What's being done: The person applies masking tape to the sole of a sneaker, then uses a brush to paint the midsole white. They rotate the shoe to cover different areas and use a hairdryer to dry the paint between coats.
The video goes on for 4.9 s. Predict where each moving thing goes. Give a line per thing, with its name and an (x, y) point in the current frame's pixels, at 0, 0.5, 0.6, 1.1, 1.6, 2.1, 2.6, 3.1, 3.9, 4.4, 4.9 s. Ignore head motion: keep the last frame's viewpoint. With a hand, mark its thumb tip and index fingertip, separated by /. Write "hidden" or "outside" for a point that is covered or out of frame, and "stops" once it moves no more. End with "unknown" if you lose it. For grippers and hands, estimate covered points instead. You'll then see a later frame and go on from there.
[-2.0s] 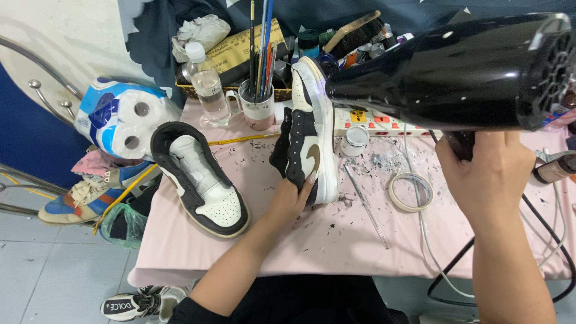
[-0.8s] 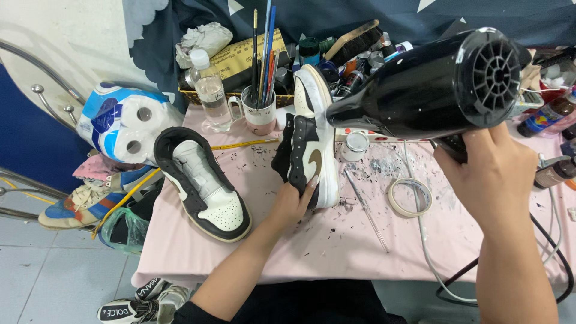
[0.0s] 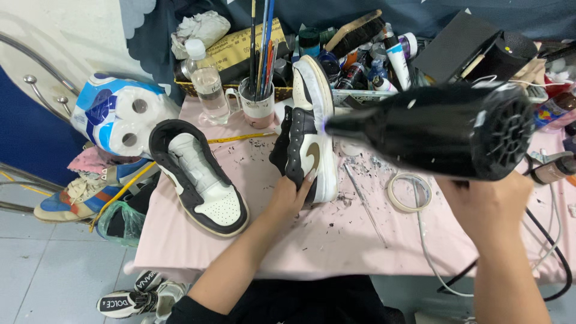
black hair dryer: (441, 131) (428, 157) (428, 169) (430, 167) (435, 176) (429, 195) (414, 222) (429, 218) (434, 207) (424, 224) (422, 224)
left hand: (311, 174)/(310, 167) (308, 174)/(310, 161) (310, 175)/(311, 163) (308, 175)/(310, 162) (306, 174)/(309, 163) (306, 175)/(309, 162) (306, 177)/(309, 161) (306, 175)/(306, 158) (307, 176)/(306, 158) (306, 174)/(301, 149) (305, 175)/(300, 149)
right hand: (438, 163)/(456, 153) (436, 189)/(450, 176) (435, 192)/(447, 181) (438, 201)/(453, 197) (442, 194)/(455, 182) (446, 219)/(454, 206) (452, 237)/(459, 239) (463, 226)/(465, 220) (473, 206)/(473, 195) (459, 238)/(461, 236) (452, 238)/(457, 233)

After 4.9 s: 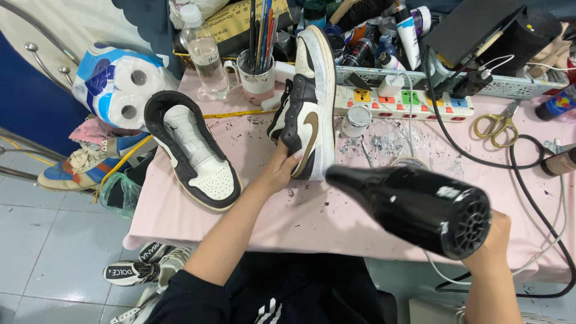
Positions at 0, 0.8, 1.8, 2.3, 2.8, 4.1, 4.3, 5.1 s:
black and white sneaker with brown swoosh: (310, 106) (313, 106) (314, 106) (314, 124) stops
black hair dryer: (419, 207) (440, 163) (444, 179) (453, 172) (434, 159) (428, 163) (432, 136) (441, 100)
left hand: (301, 152)/(297, 125) (298, 155)/(299, 129) (298, 149)/(301, 127) (295, 139)/(299, 122) (289, 145)/(283, 124) (284, 125)/(281, 117) stops
right hand: (447, 223)/(453, 217) (430, 179)/(453, 159) (451, 205)/(464, 195) (446, 195)/(468, 184) (437, 185)/(453, 178) (444, 193)/(455, 179) (439, 172)/(460, 158) (452, 149)/(464, 129)

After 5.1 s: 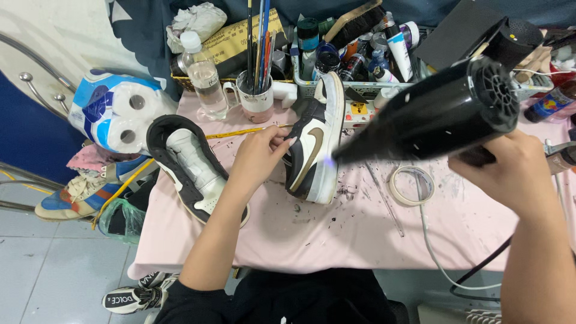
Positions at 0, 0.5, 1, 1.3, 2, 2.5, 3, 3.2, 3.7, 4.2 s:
black and white sneaker with brown swoosh: (317, 138) (317, 138) (319, 141) (316, 143) (313, 140) (313, 117) (318, 124) stops
black hair dryer: (436, 112) (436, 96) (437, 155) (490, 129) (474, 154) stops
thin silver paintbrush: (383, 195) (383, 195) (383, 195) (383, 195) (372, 197) (402, 161) (435, 121) (451, 133) (424, 124) (407, 123)
left hand: (288, 143)/(285, 135) (289, 144)/(285, 137) (293, 146)/(288, 137) (299, 156)/(286, 138) (305, 160)/(292, 146) (295, 146)/(290, 130) stops
right hand: (451, 158)/(461, 139) (451, 144)/(465, 123) (446, 195)/(467, 183) (476, 173)/(486, 167) (366, 200)/(374, 187) (383, 184)/(376, 171) (419, 113)/(421, 104) (427, 116)/(413, 115) (409, 123)/(415, 127) (387, 127)/(394, 127)

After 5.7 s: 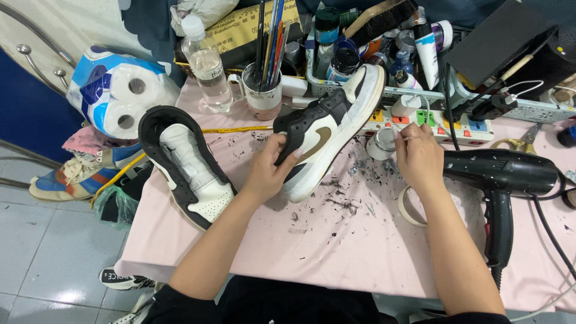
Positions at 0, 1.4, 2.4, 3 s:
thin silver paintbrush: (414, 137) (378, 204) (401, 186) (381, 199)
left hand: (298, 153)/(291, 143) (301, 153)/(293, 142) (300, 150)/(289, 129) (297, 150)/(299, 124)
right hand: (396, 136)/(403, 138) (345, 195)/(350, 199) (379, 170)/(384, 175) (355, 180)/(361, 183)

